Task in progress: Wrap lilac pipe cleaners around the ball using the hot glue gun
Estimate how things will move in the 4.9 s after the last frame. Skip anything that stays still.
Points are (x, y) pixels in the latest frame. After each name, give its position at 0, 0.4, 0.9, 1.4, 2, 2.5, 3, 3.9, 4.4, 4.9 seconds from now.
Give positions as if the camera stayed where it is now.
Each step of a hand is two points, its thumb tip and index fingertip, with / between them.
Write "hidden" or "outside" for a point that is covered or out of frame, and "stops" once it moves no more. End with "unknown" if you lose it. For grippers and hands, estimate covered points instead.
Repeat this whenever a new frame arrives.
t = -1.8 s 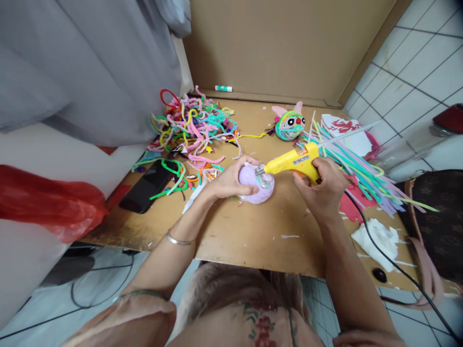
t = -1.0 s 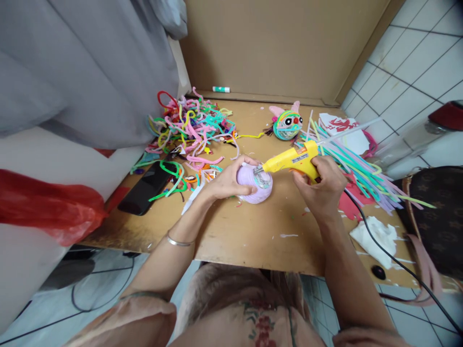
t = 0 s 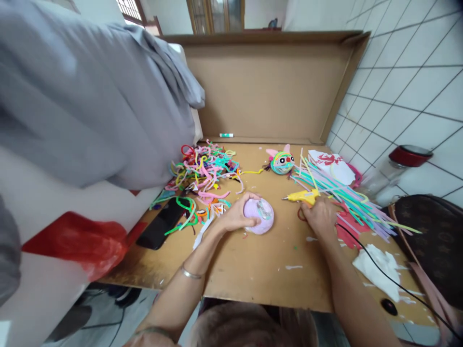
lilac pipe cleaner: hidden hidden hidden (275, 206) (279, 208) (276, 212) (274, 213) stops
left hand: (259, 224)/(259, 203) (259, 221)/(258, 200) (259, 221)/(260, 201) (260, 221)/(259, 201) (260, 222)/(260, 202) (260, 222)/(260, 202) (260, 222)/(259, 201) (256, 207)/(260, 201) stops
right hand: (304, 202)/(313, 203) (305, 197)/(313, 195) (255, 210)/(252, 197) (269, 207)/(268, 208) (271, 209)/(273, 212) (268, 212)/(272, 217) (267, 215)/(270, 219) (265, 217)/(268, 221) stops

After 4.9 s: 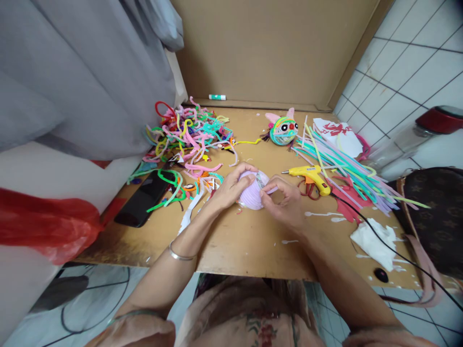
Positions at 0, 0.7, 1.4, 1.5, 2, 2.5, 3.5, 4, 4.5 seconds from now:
left hand: (252, 178)/(256, 173) (251, 181)/(254, 171) (255, 181)/(255, 174) (256, 182)/(255, 175) (264, 208)/(261, 179) (264, 208)/(260, 181) (258, 200)/(256, 175) (256, 195)/(252, 172) (255, 194)/(252, 171)
right hand: (262, 193)/(265, 198) (263, 192)/(265, 196) (264, 191)/(266, 197) (264, 191)/(266, 196) (265, 189)/(267, 194) (264, 187)/(266, 192) (271, 182)/(270, 187) (295, 174)/(307, 168) (307, 174)/(319, 171)

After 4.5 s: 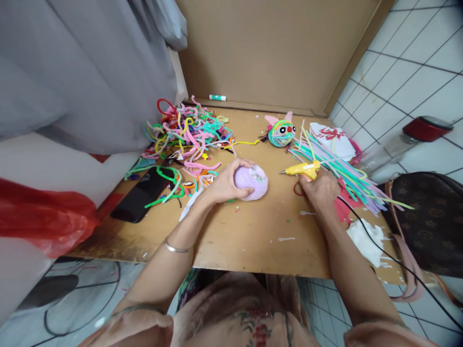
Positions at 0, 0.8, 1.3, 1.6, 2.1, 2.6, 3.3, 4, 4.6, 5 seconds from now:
yellow hot glue gun: (305, 170) (292, 166) (289, 165) (289, 166) (289, 166) (289, 166) (292, 165) (297, 173) (305, 176) (305, 176)
right hand: (303, 175)/(315, 173) (290, 176)/(298, 176) (285, 177)/(296, 178) (285, 177)/(295, 178) (285, 178)/(294, 177) (287, 177)/(295, 176) (287, 176)/(297, 177) (299, 169)/(298, 159) (273, 173)/(267, 178) (272, 177)/(264, 180)

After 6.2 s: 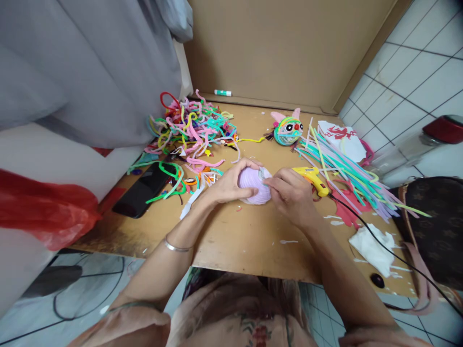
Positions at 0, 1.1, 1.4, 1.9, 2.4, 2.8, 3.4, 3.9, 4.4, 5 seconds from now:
right hand: (272, 184)/(263, 186) (268, 187)/(266, 190) (276, 175)/(259, 173) (270, 181)/(257, 181) (276, 179)/(261, 178) (274, 181)/(259, 177) stops

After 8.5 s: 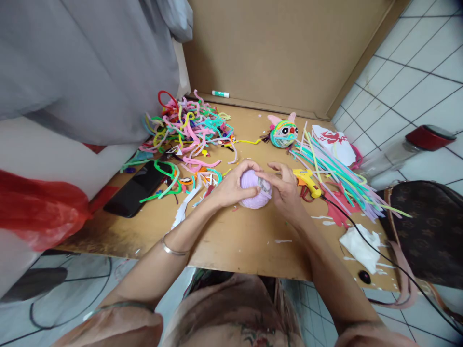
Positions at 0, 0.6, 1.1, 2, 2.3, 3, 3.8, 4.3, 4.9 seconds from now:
right hand: (272, 182)/(254, 175) (269, 183)/(250, 180) (270, 181)/(252, 177) (267, 184)/(248, 182) (267, 183)/(250, 177) (271, 183)/(254, 172) (267, 187)/(253, 170) (272, 189)/(258, 177) (268, 190)/(249, 182)

